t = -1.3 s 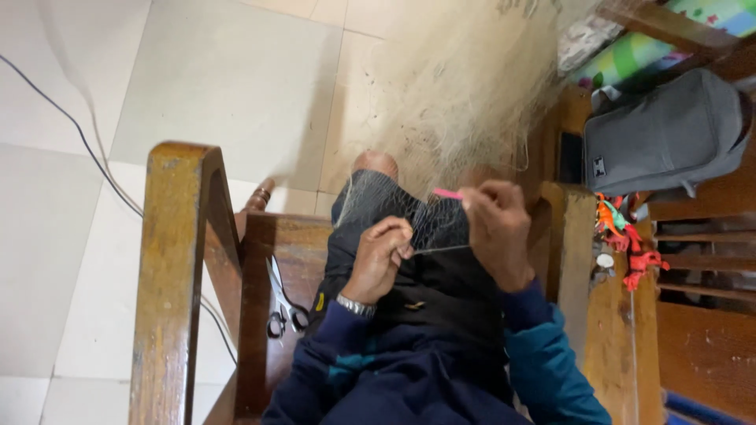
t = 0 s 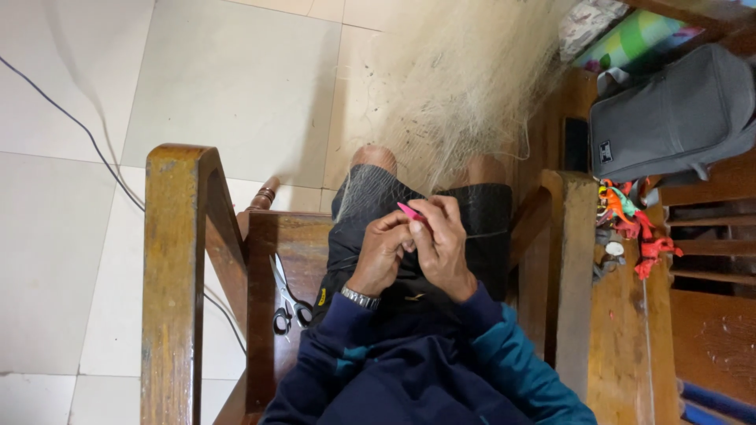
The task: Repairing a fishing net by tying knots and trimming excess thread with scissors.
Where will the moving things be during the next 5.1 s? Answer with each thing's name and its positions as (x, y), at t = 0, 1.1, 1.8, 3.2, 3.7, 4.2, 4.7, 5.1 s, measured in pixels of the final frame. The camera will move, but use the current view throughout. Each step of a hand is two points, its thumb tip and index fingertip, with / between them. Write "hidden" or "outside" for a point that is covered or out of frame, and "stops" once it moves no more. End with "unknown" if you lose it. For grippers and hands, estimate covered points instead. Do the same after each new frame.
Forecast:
pink netting needle: (413, 214) (326, 349) (304, 323) (420, 226) (423, 227) (417, 233) (394, 231) (485, 78)
translucent fishing net: (455, 94) (462, 104) (456, 104) (447, 101) (447, 102) (450, 102) (452, 103) (441, 104)
left hand: (417, 234)/(417, 229) (404, 235)/(398, 227) (399, 243)/(402, 246) (382, 221)/(390, 228) (384, 222)/(391, 227) (385, 223)/(393, 229) (398, 229)/(400, 231) (399, 232)/(398, 236)
right hand: (417, 219)/(413, 205) (315, 377)/(287, 378) (291, 328)/(278, 330) (426, 226)/(421, 221) (428, 228)/(424, 223) (421, 232)/(417, 230) (399, 226)/(396, 224) (487, 60)/(488, 65)

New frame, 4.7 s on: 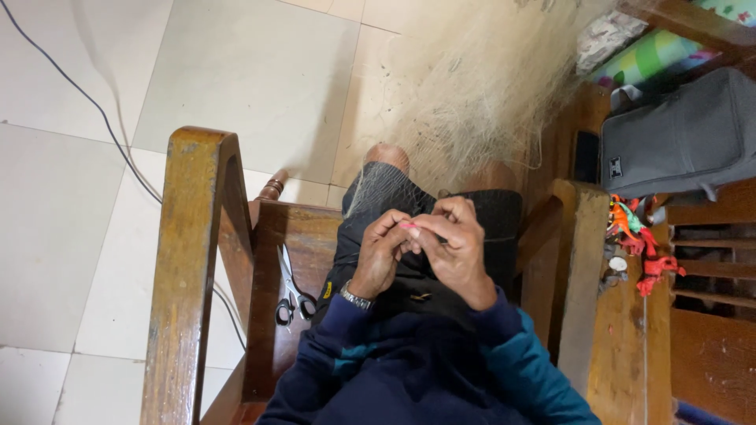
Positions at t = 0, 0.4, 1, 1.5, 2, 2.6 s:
pink netting needle: (410, 226) (515, 78) (503, 111) (383, 292) (441, 232) (440, 233)
left hand: (410, 226)/(412, 227) (413, 228)/(411, 231) (410, 232)/(414, 239) (414, 230)/(417, 234) (413, 226)/(418, 232) (423, 230)/(428, 238)
right hand: (415, 221)/(412, 218) (518, 60)/(519, 65) (491, 120)/(492, 111) (377, 293)/(357, 293) (452, 235)/(445, 227) (452, 235)/(446, 229)

